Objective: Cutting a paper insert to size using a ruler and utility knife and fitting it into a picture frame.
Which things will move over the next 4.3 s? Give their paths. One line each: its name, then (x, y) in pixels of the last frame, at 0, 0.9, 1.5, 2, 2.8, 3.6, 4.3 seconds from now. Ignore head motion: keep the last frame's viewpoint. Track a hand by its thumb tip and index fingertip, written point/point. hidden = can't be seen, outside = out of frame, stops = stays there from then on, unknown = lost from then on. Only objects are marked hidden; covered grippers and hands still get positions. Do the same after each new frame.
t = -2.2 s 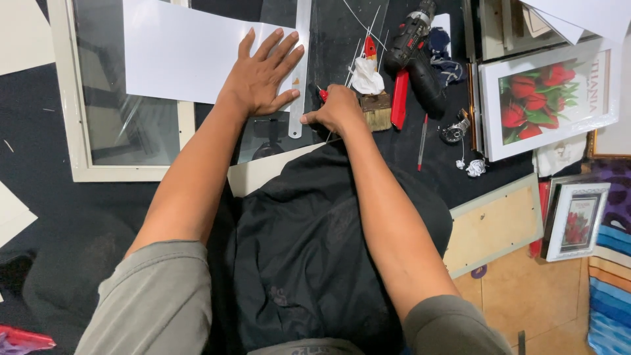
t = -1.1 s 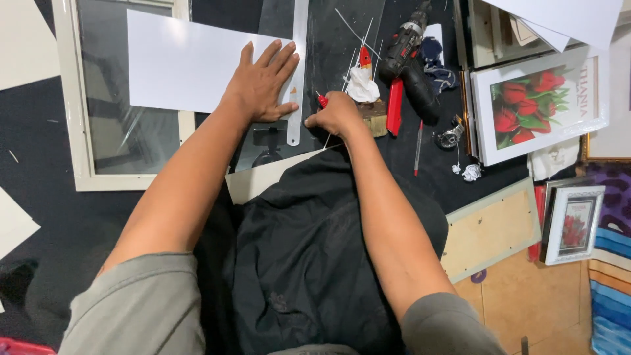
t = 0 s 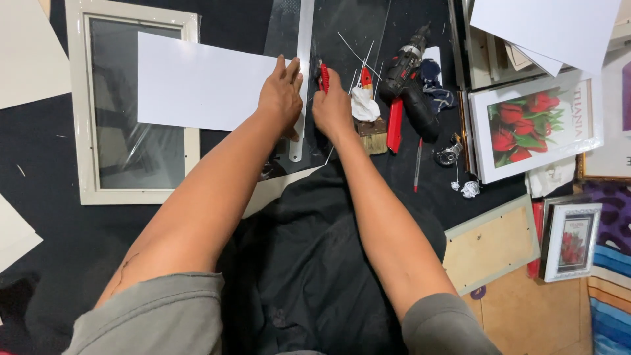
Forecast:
white paper sheet: (217, 86) (218, 84) (216, 88) (216, 84) (221, 86) (194, 53) (224, 75)
steel ruler: (304, 51) (303, 49) (303, 65) (303, 57) (306, 46) (317, 27) (318, 30)
red utility knife: (324, 79) (314, 90) (310, 155) (333, 115) (356, 89) (326, 105) (326, 101)
left hand: (297, 143)/(300, 93) (298, 144)/(301, 94) (297, 145)/(300, 97) (299, 141)/(303, 76) (243, 131)/(216, 137) (191, 87)/(177, 74) (237, 36)/(249, 27)
right hand: (324, 90)/(329, 69) (313, 99)/(312, 80) (308, 165)/(310, 144) (332, 136)/(335, 108) (342, 111)/(362, 99) (317, 138)/(335, 117) (317, 130)/(329, 118)

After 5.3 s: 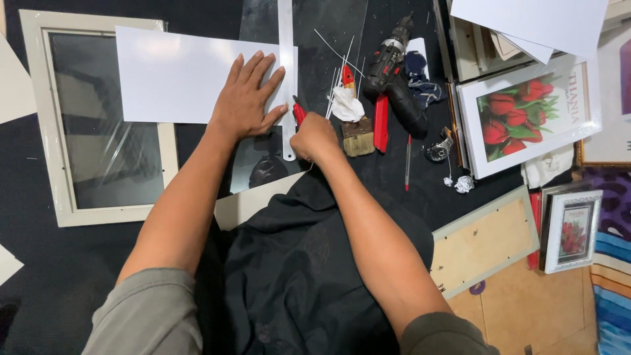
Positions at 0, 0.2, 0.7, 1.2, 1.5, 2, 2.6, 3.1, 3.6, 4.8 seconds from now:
red utility knife: (300, 114) (304, 113) (324, 101) stops
right hand: (302, 144)/(304, 136) (308, 141)/(313, 130) (299, 129)/(326, 111) (295, 130)/(328, 109) (295, 129)/(327, 108) (295, 130)/(329, 107) stops

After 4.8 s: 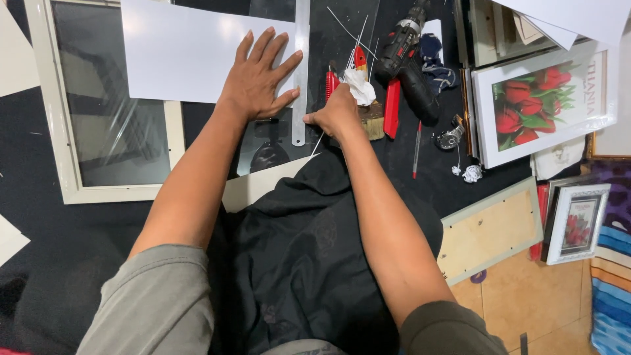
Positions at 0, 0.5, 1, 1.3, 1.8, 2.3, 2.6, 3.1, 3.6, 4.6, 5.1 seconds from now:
steel ruler: (302, 37) (302, 37) (302, 38) (302, 38) (302, 35) (302, 28) (302, 27) (303, 25) (304, 35) (304, 41) (297, 3)
red utility knife: (331, 85) (331, 85) (332, 85) (331, 85) (331, 83) (330, 66) (331, 54) (313, 45) (312, 57) (333, 85) (343, 99)
left hand: (300, 90)/(303, 52) (300, 90)/(303, 51) (301, 91)/(303, 51) (301, 91)/(303, 51) (301, 92)/(304, 51) (302, 116)/(305, 44) (302, 117)/(304, 40) (302, 118)/(305, 41) (303, 119)/(306, 42) (301, 116)/(304, 39) (169, 83)/(112, 67)
right hand: (302, 119)/(341, 91) (302, 119)/(341, 90) (303, 118)/(340, 91) (304, 118)/(340, 91) (312, 103)/(344, 83) (328, 76)/(325, 67) (331, 66)/(339, 37) (316, 59)/(318, 27) (317, 70)/(317, 38) (330, 123)/(342, 92) (288, 117)/(307, 102)

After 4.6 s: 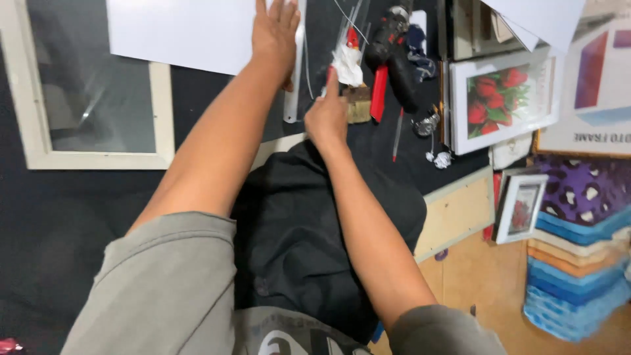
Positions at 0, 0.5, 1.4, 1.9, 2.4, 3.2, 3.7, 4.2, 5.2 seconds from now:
white paper sheet: (197, 25) (206, 23) (187, 65) (216, 20) (123, 55) (108, 61) (119, 66) (141, 73) (140, 69)
steel ruler: (298, 20) outside outside stops
red utility knife: (327, 66) (336, 81) stops
cream picture frame with glass: (91, 69) (91, 69) (91, 69) (91, 69) (80, 73) (105, 62) (109, 63) (114, 65) (118, 64)
left hand: (292, 95)/(299, 17) (159, 45)/(96, 19) (164, 129)/(158, 114) (154, 121)/(162, 108) outside (33, 100)/(3, 90) (36, 100)/(8, 90) (44, 98)/(14, 93) (111, 129)/(2, 67)
right hand: (323, 102)/(335, 73) (282, 93)/(301, 80) (264, 60)/(265, 62) (272, 59)/(278, 59) (169, 81)/(181, 92) (141, 78)/(164, 33) (152, 81)/(176, 44) (172, 86)/(198, 55) (175, 82)/(194, 56)

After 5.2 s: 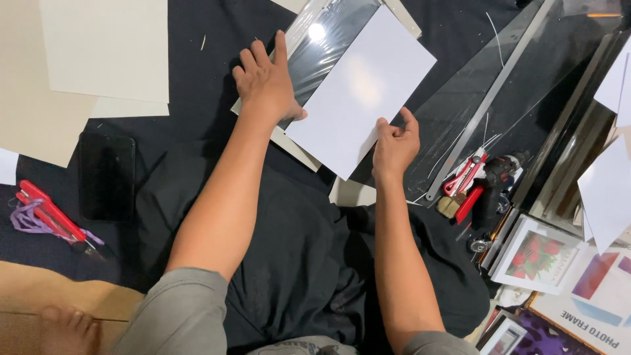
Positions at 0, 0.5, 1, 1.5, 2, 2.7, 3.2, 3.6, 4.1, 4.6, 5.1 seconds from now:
white paper sheet: (361, 93) (352, 83) (346, 77) (335, 76) (332, 73) (337, 76) stops
left hand: (304, 116)/(279, 32) (306, 80)/(278, 39) (294, 72)/(279, 42) (272, 66)/(278, 39) (288, 72)/(278, 50) (300, 75)/(279, 53) (299, 78)/(277, 47) (345, 135)/(325, 65) (348, 137)/(330, 71) stops
right hand: (385, 119)/(404, 110) (374, 110)/(394, 100) (365, 102)/(387, 92) (356, 98)/(377, 89) (348, 110)/(363, 124) (323, 156)/(352, 123) (335, 143)/(349, 124) (360, 146)/(351, 123) (345, 134)/(353, 139) (343, 135)/(349, 143) (344, 136)/(349, 145)

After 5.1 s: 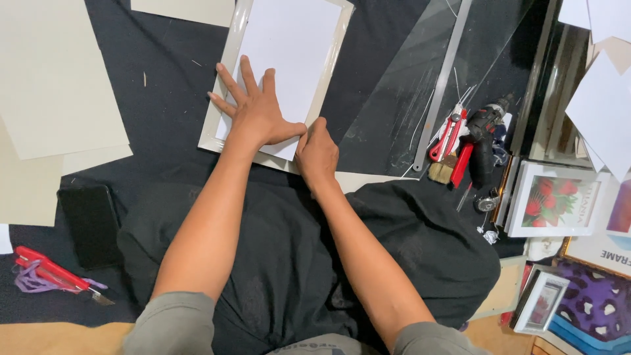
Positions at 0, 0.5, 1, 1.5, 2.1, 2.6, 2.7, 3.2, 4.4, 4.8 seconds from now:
white paper sheet: (279, 71) (279, 70) (276, 66) (277, 67) (279, 68) (277, 72) (281, 74) (276, 73) (315, 92) (390, 124)
cream picture frame with glass: (278, 73) (277, 72) (275, 70) (275, 70) (278, 71) (275, 74) (279, 75) (276, 75) (271, 76) (264, 79)
left hand: (304, 129)/(268, 71) (303, 128)/(262, 66) (306, 130)/(261, 71) (305, 132)/(259, 70) (303, 134)/(262, 64) (302, 136)/(261, 62) (291, 110)/(248, 54) (218, 93)/(207, 82) (228, 91)/(208, 80) (287, 73)/(272, 67)
right hand: (307, 131)/(314, 137) (324, 70)/(333, 76) (328, 49)/(337, 62) (335, 51)/(341, 54) (324, 60)/(339, 50) (324, 65)/(338, 50) (324, 64)/(338, 50) (313, 97)/(312, 99) (345, 117)/(344, 126) (416, 142)/(415, 145)

